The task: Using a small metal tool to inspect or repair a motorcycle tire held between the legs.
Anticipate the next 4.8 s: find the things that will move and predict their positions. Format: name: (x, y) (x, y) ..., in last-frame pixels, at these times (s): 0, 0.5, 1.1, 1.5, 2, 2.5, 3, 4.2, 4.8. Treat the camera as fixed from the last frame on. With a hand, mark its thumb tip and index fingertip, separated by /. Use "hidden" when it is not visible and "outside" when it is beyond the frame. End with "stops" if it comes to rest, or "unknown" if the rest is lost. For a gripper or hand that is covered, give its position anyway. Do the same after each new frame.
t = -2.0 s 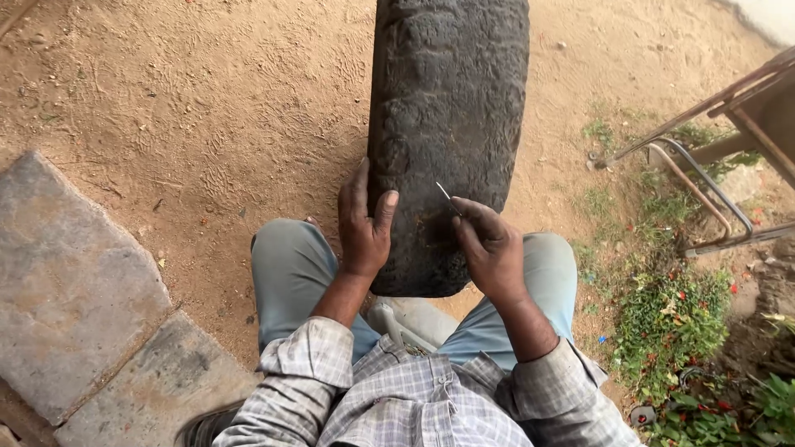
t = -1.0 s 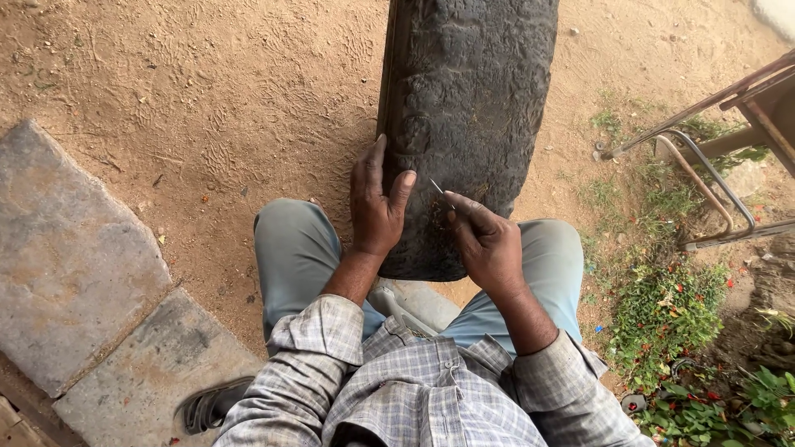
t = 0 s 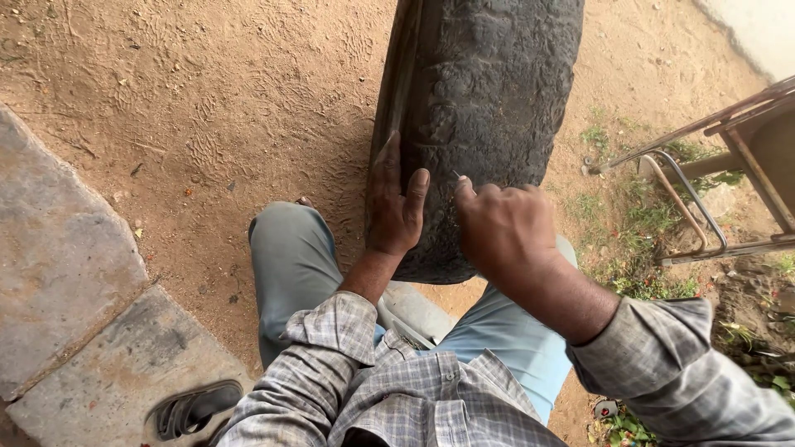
thin metal pick tool: (460, 179) (460, 163) (466, 163) (458, 169) (461, 170) (461, 174) (461, 179) (524, 210) (508, 180)
left hand: (420, 176)/(393, 135) (409, 170)/(388, 129) (411, 169)/(388, 129) (408, 172)/(388, 131) (411, 172)/(389, 130) (412, 171)/(389, 131) (416, 172)/(390, 132) (421, 148)/(397, 110) (433, 91)/(402, 61)
right hand: (483, 207)/(465, 177) (478, 165)/(462, 166) (480, 161)/(465, 162) (478, 170)/(461, 169) (490, 185)/(467, 172) (484, 194)/(466, 176) (476, 195)/(464, 176) (528, 227)/(528, 210) (511, 201)/(512, 183)

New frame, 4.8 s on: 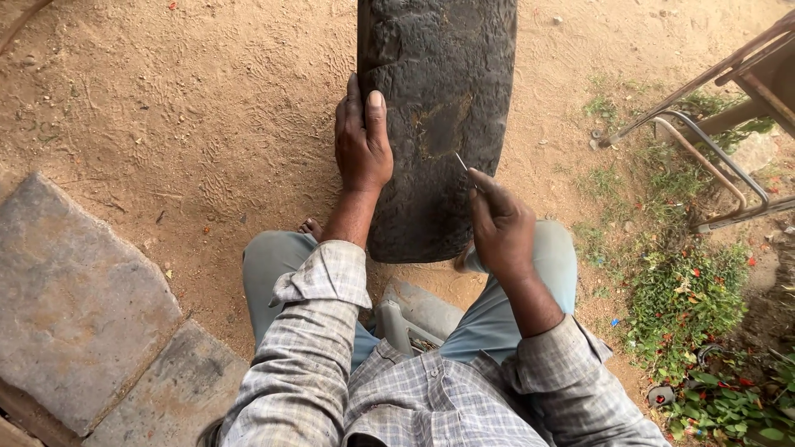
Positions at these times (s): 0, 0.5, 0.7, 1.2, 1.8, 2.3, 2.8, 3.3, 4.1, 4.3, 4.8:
worn black tire: (435, 118) (434, 119) (433, 120) (431, 118) (432, 120) (432, 119) (434, 131) (421, 119) (436, 139) (425, 138) (432, 129)
thin metal pick tool: (468, 171) (459, 166) (462, 163) (464, 135) (458, 134) (453, 173) (505, 186) (508, 175) (515, 155) (516, 150) (522, 177)
left hand: (376, 100)/(350, 77) (375, 94)/(351, 70) (375, 92)/(349, 68) (373, 93)/(350, 70) (374, 111)/(349, 84) (372, 123)/(349, 96) (376, 198)/(358, 160) (357, 201)/(377, 207) (346, 170)/(374, 173) (325, 149)/(355, 147) (397, 177)/(356, 134)
right hand: (474, 192)/(473, 174) (473, 184)/(468, 173) (472, 179)/(468, 170) (474, 152)/(473, 139) (473, 142)/(466, 146) (477, 177)/(466, 172) (487, 201)/(483, 190) (473, 198)/(467, 197) (503, 151)/(471, 150) (515, 162)/(497, 156) (518, 195)/(524, 174)

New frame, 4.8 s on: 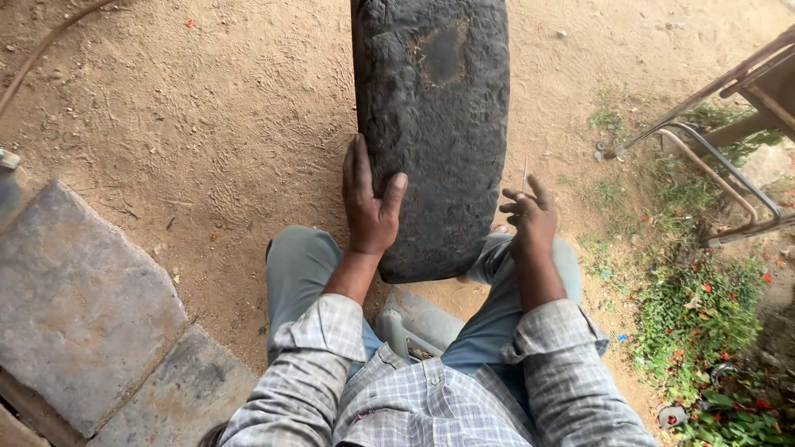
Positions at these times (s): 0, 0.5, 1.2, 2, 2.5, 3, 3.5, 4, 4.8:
thin metal pick tool: (523, 181) (516, 169) (448, 168) (445, 158) (435, 157) (424, 155) (427, 159) (429, 163) (443, 163)
left hand: (398, 178)/(360, 137) (388, 130)/(365, 96) (392, 107)/(361, 77) (396, 116)/(366, 84) (390, 119)/(358, 91) (388, 120)/(360, 91) (387, 117)/(357, 88) (387, 111)/(358, 83) (390, 102)/(363, 81)
right hand: (519, 199)/(525, 178) (525, 187)/(521, 179) (463, 173)/(465, 171) (459, 156)/(461, 149) (443, 176)/(436, 163) (435, 147)/(434, 146) (431, 169)/(433, 164) (438, 168)/(440, 164) (452, 176)/(453, 168)

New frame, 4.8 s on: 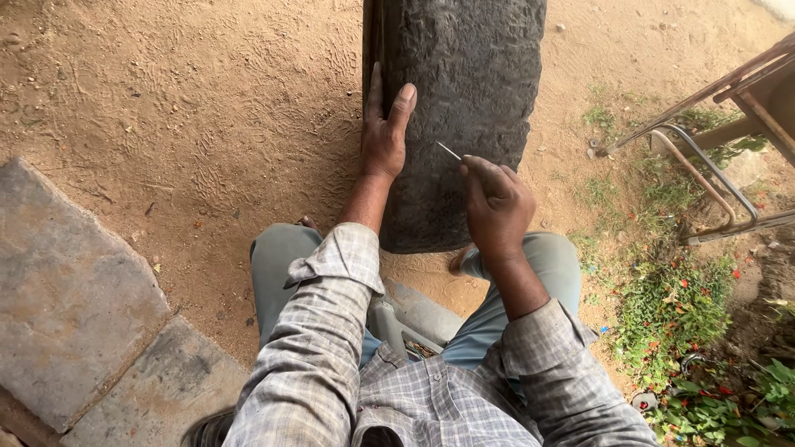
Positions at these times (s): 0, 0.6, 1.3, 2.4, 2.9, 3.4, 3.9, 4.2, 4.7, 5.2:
worn black tire: (452, 117) (453, 117) (450, 121) (451, 131) (447, 114) (450, 106) (449, 108) (448, 111) (447, 111) (454, 97)
thin metal pick tool: (456, 155) (458, 156) (452, 157) (524, 217) (528, 209) (529, 176) (524, 179) (523, 179) (522, 176) (519, 167)
left hand: (405, 90)/(372, 66) (407, 91)/(375, 68) (406, 93)/(372, 60) (402, 79)/(375, 51) (386, 94)/(390, 76) (398, 99)/(377, 65) (402, 105)/(381, 69) (407, 108)/(386, 71) (403, 106)/(375, 74) (415, 120)/(384, 83)
right hand: (465, 169)/(467, 161) (467, 165)/(468, 160) (465, 176)/(465, 169) (526, 230)/(525, 226) (528, 226)/(528, 222) (534, 196)/(531, 188) (527, 199)/(529, 179) (526, 198)/(525, 179) (525, 196)/(524, 178) (533, 181)/(523, 169)

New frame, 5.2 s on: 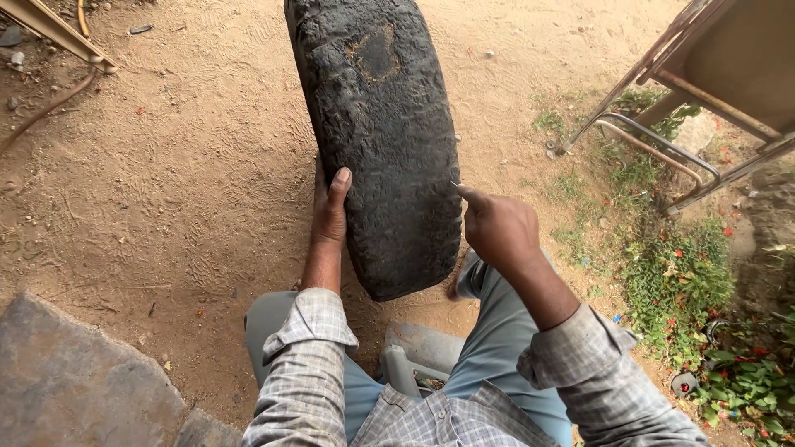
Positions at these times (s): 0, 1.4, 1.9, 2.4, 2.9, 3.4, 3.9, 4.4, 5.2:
worn black tire: (383, 143) (378, 138) (376, 136) (377, 139) (375, 143) (375, 138) (378, 138) (377, 139) (374, 157)
thin metal pick tool: (458, 187) (456, 173) (455, 171) (457, 166) (457, 164) (454, 167) (463, 170) (463, 169) (452, 215)
left hand: (348, 174)/(321, 146) (349, 169)/(321, 143) (350, 164)/(320, 142) (349, 163)/(322, 140) (346, 163)/(319, 139) (346, 161)/(317, 144) (346, 162)/(318, 140) (345, 162)/(320, 143) (318, 188)/(313, 174)
right hand: (475, 197)/(463, 188) (460, 190)/(455, 175) (452, 188)/(453, 171) (468, 183)/(464, 167) (466, 181)/(459, 167) (458, 183)/(456, 168) (468, 189)/(466, 171) (471, 185)/(467, 172) (467, 226)/(456, 219)

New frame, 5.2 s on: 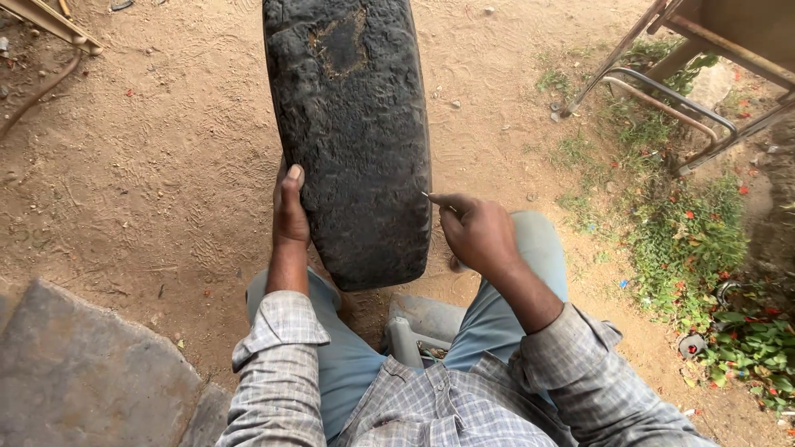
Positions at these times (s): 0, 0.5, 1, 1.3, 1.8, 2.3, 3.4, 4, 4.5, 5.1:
thin metal pick tool: (431, 197) (426, 166) (428, 159) (430, 163) (421, 160) (426, 163) (421, 149) (420, 153) (423, 158) (365, 247)
left hand: (294, 175)/(292, 160) (292, 136)/(289, 126) (295, 136)/(288, 124) (292, 136)/(284, 124) (289, 134)/(283, 123) (287, 134)/(288, 123) (292, 131)/(284, 121) (290, 131)/(283, 120) (289, 130)/(286, 121) (283, 129)/(290, 117)
right hand: (446, 208)/(435, 202) (445, 177)/(432, 169) (438, 174)/(432, 160) (432, 179)/(429, 166) (419, 181)/(421, 163) (429, 184)/(431, 164) (431, 171)/(426, 156) (418, 174)/(421, 156) (417, 178)/(426, 157) (372, 257)/(363, 236)

